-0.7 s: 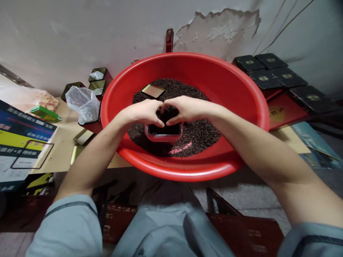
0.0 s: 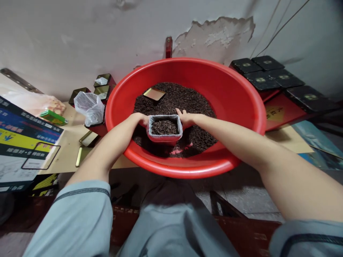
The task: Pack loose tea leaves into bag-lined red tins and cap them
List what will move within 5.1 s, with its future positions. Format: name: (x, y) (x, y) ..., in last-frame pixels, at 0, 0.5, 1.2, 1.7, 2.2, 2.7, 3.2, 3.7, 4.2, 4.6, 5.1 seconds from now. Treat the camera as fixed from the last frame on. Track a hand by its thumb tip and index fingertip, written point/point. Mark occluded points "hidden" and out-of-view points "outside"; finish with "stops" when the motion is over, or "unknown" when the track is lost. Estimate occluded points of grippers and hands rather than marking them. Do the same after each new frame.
red tea tin: (165, 131) (165, 131) (165, 131) (165, 131) (165, 131) (165, 131) (165, 131) (165, 131) (165, 131) (164, 131) (168, 138)
white plastic liner bag: (165, 126) (165, 126) (165, 126) (165, 126) (165, 126) (165, 126) (165, 126) (165, 126) (165, 126) (164, 127) (168, 134)
right hand: (178, 134)/(174, 111) (179, 121)/(175, 116) (168, 125)/(161, 116) (187, 132)/(180, 114) (183, 129)/(183, 128) (171, 125)/(162, 119) (177, 147)/(165, 132) (178, 145)/(164, 125) (177, 147)/(164, 125) (175, 139)/(168, 106) (181, 145)/(171, 114)

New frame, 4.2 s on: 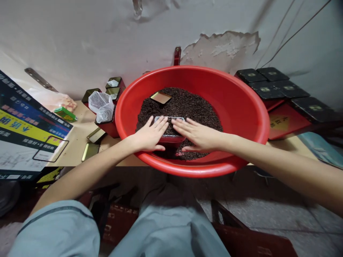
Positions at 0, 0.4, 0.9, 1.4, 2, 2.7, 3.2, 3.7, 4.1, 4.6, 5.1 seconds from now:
red tea tin: (169, 133) (171, 131) (175, 137) (176, 138) (175, 148) stops
white plastic liner bag: (169, 127) (171, 126) (175, 132) (176, 134) (176, 137) (178, 136) (178, 135) (175, 138) (177, 137) (176, 138) (170, 139)
left hand: (165, 147)/(171, 121) (160, 139)/(167, 108) (163, 144)/(172, 112) (164, 146)/(172, 112) (164, 135)/(161, 130) (156, 123)/(156, 115) (143, 127)/(149, 122) (153, 135)/(152, 122) (145, 128)/(144, 122) (172, 130)/(174, 131) (172, 142)/(172, 119)
right hand: (181, 148)/(170, 126) (180, 140)/(175, 109) (185, 146)/(177, 116) (184, 150)/(176, 117) (184, 135)/(187, 133) (191, 123)/(194, 120) (213, 129)/(205, 129) (200, 130)/(202, 124) (204, 128)/(206, 125) (176, 137)/(174, 131) (174, 134)/(175, 136)

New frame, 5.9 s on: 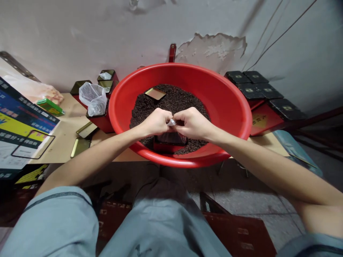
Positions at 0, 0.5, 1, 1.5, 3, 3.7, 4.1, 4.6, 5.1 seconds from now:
red tea tin: (170, 143) (170, 143) (170, 143) (172, 144) (173, 144) stops
white plastic liner bag: (171, 129) (172, 129) (172, 130) (174, 132) (175, 135) (181, 134) (180, 131) (180, 132) (179, 139)
left hand: (171, 130)/(168, 131) (171, 129)/(168, 130) (172, 129)/(170, 131) (163, 148)/(171, 118) (171, 148)/(171, 115) (182, 136)/(187, 114) (185, 143)/(187, 134) (181, 134)/(185, 133) (180, 136)/(189, 137)
right hand: (175, 127)/(177, 132) (175, 126)/(179, 130) (175, 126)/(180, 131) (177, 121)/(177, 125) (170, 127)/(168, 128) (177, 129)/(178, 133) (175, 127)/(174, 128) (178, 126)/(182, 110) (185, 139)/(186, 144)

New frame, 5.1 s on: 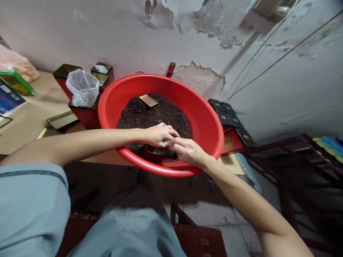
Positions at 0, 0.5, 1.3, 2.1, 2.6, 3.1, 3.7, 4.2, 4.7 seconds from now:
red tea tin: (161, 153) (161, 153) (165, 147) (164, 147) (163, 144) (163, 147) (160, 150) stops
black tin lid with gold inside: (148, 101) (148, 101) (148, 101) (147, 101) (174, 110) (166, 136) (161, 144) stops
left hand: (167, 145)/(174, 147) (168, 143)/(171, 147) (157, 152)/(167, 149) (168, 157)/(166, 156) (168, 153)/(167, 152) (155, 155)/(162, 153) (152, 142)/(152, 136) (155, 148)/(157, 129) (153, 151)/(152, 134)
right hand: (172, 148)/(171, 153) (178, 144)/(175, 141) (177, 157)/(169, 156) (145, 108)/(151, 97) (180, 113)/(179, 95) (164, 152)/(161, 122) (160, 158)/(154, 133) (159, 153)/(158, 128) (159, 152)/(156, 128)

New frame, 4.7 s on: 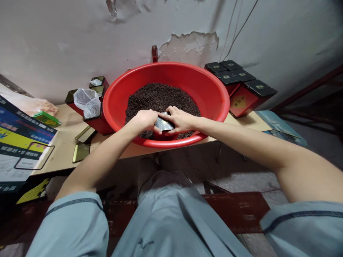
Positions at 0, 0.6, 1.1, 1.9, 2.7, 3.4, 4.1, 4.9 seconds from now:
red tea tin: (165, 131) (171, 115) (300, 71) (241, 98) (243, 97) stops
black tin lid with gold inside: (165, 124) (172, 104) outside (245, 89) stops
red tea tin with plastic liner: (93, 113) (93, 113) (93, 113) (93, 113) (93, 113) (97, 124) (160, 93) (162, 113)
left hand: (161, 134)/(155, 121) (159, 113)/(171, 90) (279, 54)/(329, 38) (228, 95)/(239, 86) (202, 84)/(202, 86) (87, 126)/(93, 125) (151, 98)/(155, 98) (85, 120)/(86, 116)
right hand: (166, 134)/(156, 114) (175, 116)/(175, 100) (308, 63)/(341, 46) (229, 101)/(264, 93) (203, 78)/(200, 67) unknown

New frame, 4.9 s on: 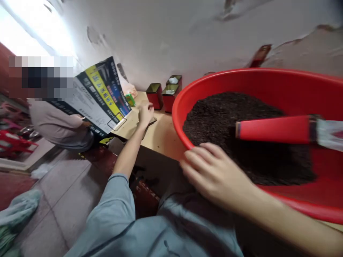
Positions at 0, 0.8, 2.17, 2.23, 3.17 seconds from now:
red tea tin with plastic liner: (279, 131) (279, 131) (282, 142) (277, 141) (252, 138)
black tin lid with gold inside: (148, 119) (160, 103) (243, 116) stops
left hand: (155, 108)/(156, 104) (138, 114)/(140, 114) (233, 140)/(238, 135) (230, 138)/(235, 134) (151, 125)/(147, 126)
right hand: (189, 165)/(185, 163) (156, 118)/(148, 112) (327, 146)/(292, 129) (320, 139)/(291, 127) (279, 128)/(267, 129)

